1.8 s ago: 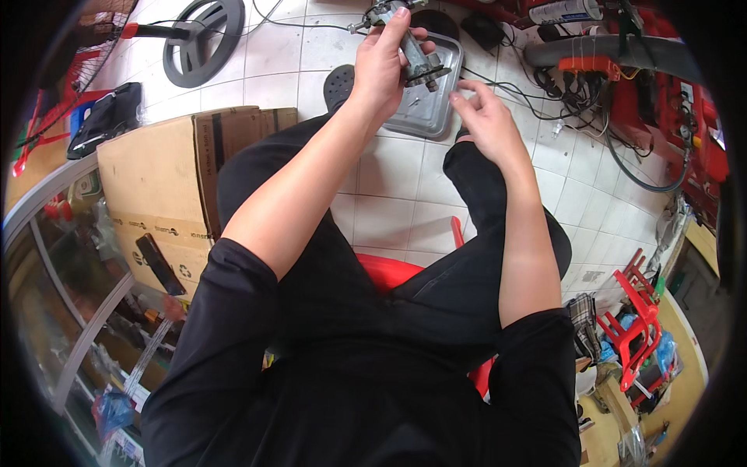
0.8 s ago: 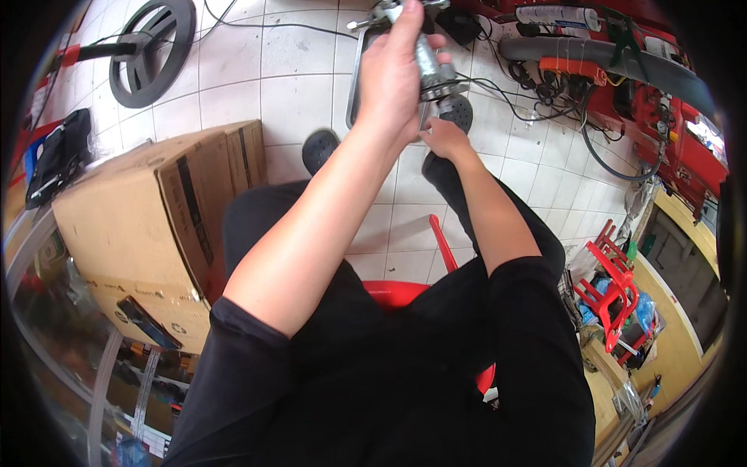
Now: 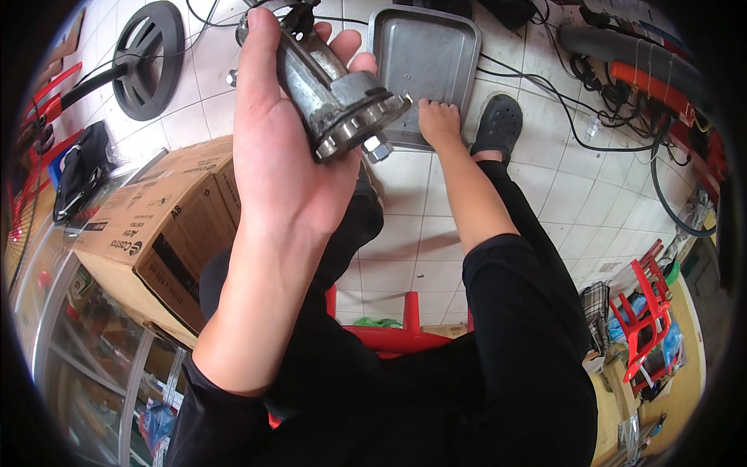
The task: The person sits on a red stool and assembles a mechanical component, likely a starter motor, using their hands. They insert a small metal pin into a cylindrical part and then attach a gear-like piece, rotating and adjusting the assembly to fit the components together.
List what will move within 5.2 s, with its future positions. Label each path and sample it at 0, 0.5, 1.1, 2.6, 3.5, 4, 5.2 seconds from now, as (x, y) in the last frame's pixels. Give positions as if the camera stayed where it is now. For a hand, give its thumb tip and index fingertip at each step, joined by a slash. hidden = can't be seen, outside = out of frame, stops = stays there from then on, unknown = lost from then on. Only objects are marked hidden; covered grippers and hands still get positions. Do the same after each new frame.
cylindrical metal assembly with gear end: (323, 82) (339, 89) (445, 137) (358, 83) (410, 413) (393, 334) (402, 288)
left hand: (251, 30)/(339, 28) (272, 18)/(320, 26) outside/(392, 18) outside (450, 427)/(457, 403) (432, 349)/(432, 320) (438, 300)/(431, 281)
right hand: (425, 111)/(425, 110) (428, 110)/(432, 109) (457, 132)/(457, 147) (413, 115)/(408, 114) (480, 409)/(464, 401) (471, 332)/(458, 316) (452, 299)/(447, 277)

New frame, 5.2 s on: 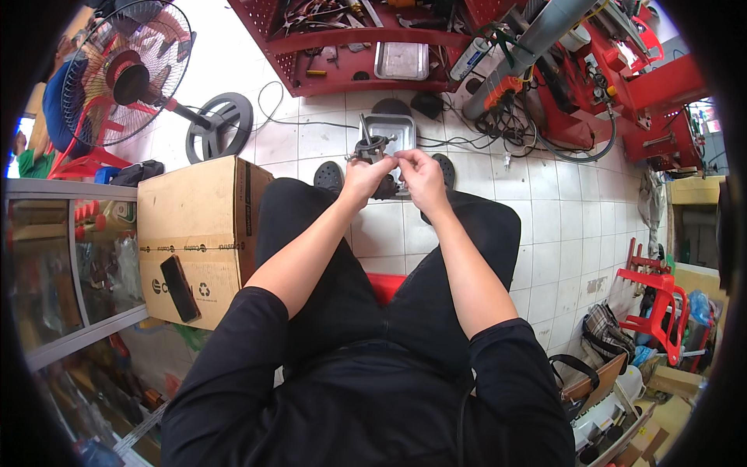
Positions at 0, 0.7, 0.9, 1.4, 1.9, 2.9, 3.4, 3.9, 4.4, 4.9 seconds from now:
small metal pin: hidden hidden hidden (399, 161) (401, 161) (404, 159) (407, 159) (414, 158) (412, 159) (408, 165)
right hand: (400, 161)/(396, 157) (404, 158)/(397, 156) (404, 159)/(398, 155) (407, 164)/(402, 157) (409, 166)/(405, 159) (409, 159)/(404, 156) (410, 161)/(408, 153) (423, 157)/(425, 147) (420, 156)/(424, 150) (415, 155)/(411, 149)

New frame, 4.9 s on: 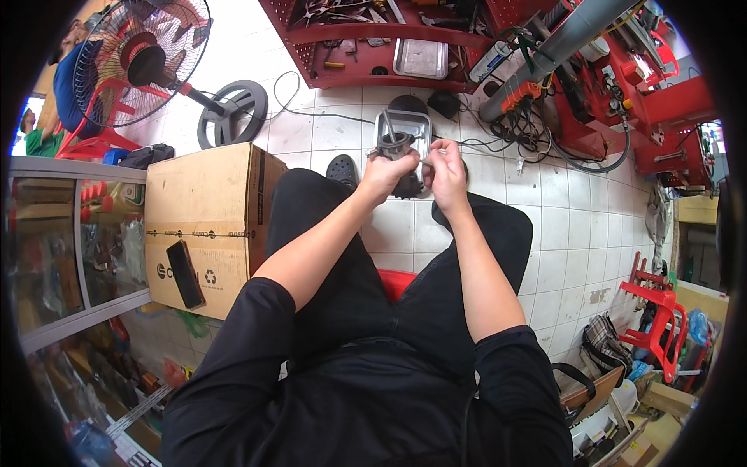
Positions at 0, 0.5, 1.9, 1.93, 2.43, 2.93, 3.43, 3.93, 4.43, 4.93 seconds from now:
small metal pin: (426, 163) (415, 159) hidden hidden (430, 148) (433, 150) (425, 154) (418, 158) stops
left hand: (416, 159)/(415, 154) (406, 148)/(403, 146) (407, 140)/(403, 145) (409, 142)/(403, 146) (417, 148)/(410, 150) (413, 143)/(409, 145) (408, 143)/(402, 141) (410, 150)/(404, 135) stops
right hand: (434, 153)/(430, 148) (424, 161)/(423, 162) (433, 154)/(425, 162) (432, 154)/(424, 161) (434, 154)/(425, 156) (437, 153)/(429, 155) (430, 156)/(425, 160) (429, 154)/(418, 167) (411, 170)/(416, 166) (421, 158)/(414, 165)

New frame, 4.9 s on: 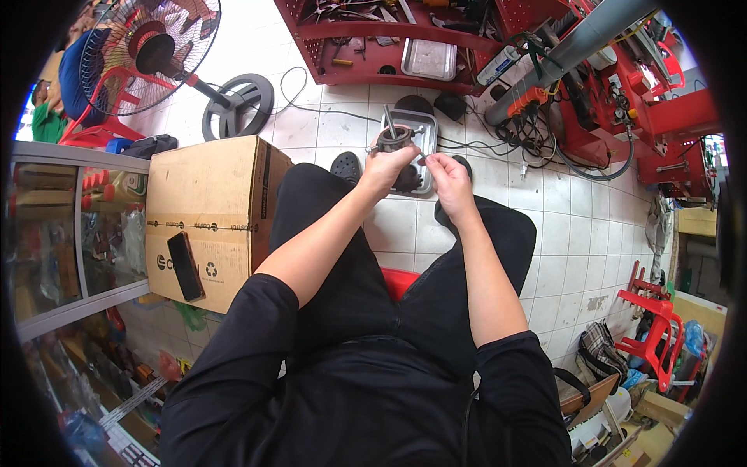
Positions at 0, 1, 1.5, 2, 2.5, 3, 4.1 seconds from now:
cylindrical metal assembly with gear end: (398, 149) (399, 150) (406, 158) (407, 158) (412, 156) (427, 143) (420, 148)
left hand: (416, 148)/(412, 134) (418, 150)/(414, 134) (425, 166)/(413, 146) (428, 168)/(413, 143) (433, 169)/(410, 140) (420, 163)/(423, 161) (419, 163)/(417, 159)
right hand: (428, 158)/(421, 165) (428, 159)/(429, 158) (431, 160)/(433, 164) (426, 164)/(431, 169) (422, 158)/(418, 164) (421, 161)/(427, 158) (461, 165)/(453, 150)

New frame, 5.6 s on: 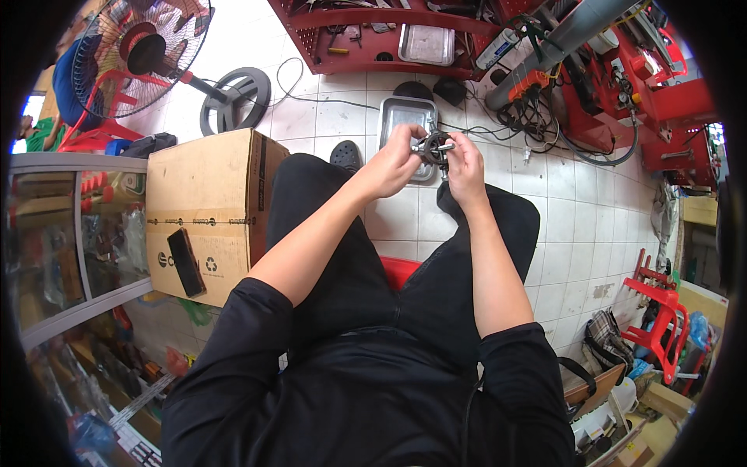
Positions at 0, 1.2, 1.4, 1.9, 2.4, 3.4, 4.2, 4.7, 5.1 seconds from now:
cylindrical metal assembly with gear end: (437, 149) (439, 151) (432, 145) (424, 132) (431, 134) (434, 138) (428, 136) (421, 136) (421, 139)
small metal pin: hidden hidden (474, 136) (447, 140) hidden hidden hidden hidden hidden
left hand: (416, 155)/(421, 133) (418, 158)/(426, 160) (415, 153)/(424, 154) (410, 148)/(420, 139) (422, 162)/(428, 138) (424, 166)/(429, 138) (412, 147)/(421, 142) (401, 128)/(415, 144) (414, 134)/(411, 147)
right hand: (446, 141)/(444, 141) (450, 140)/(444, 137) (472, 139)/(464, 129) (453, 148)/(453, 138) (449, 150)/(453, 140) (443, 151)/(441, 144) (430, 159)/(432, 144) (424, 163)/(425, 146) (423, 168)/(422, 151)

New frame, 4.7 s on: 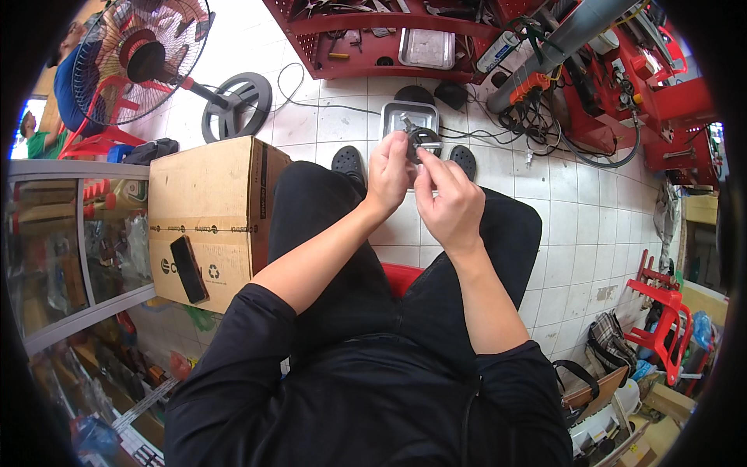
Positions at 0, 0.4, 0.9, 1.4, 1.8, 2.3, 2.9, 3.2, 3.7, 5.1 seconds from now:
cylindrical metal assembly with gear end: (421, 144) (421, 147) (426, 164) (423, 173) (428, 170) (430, 170) (435, 176) (437, 172) (454, 172) (454, 176)
left hand: (401, 136)/(416, 152) (414, 141)/(411, 155) (407, 146)/(419, 153) (409, 154)/(425, 166) (413, 152)/(427, 172) (405, 138)/(425, 163) (413, 147)/(431, 167) (417, 139)/(424, 162) (415, 142)/(422, 150) (414, 149)/(425, 144)
right hand: (424, 171)/(425, 154) (423, 176)/(422, 159) (443, 179)/(445, 140) (421, 182)/(432, 158) (426, 179)/(434, 165) (431, 166)/(433, 159) (443, 165)/(438, 163) (447, 162)/(445, 154) (471, 151)/(452, 151) (465, 154)/(441, 149)

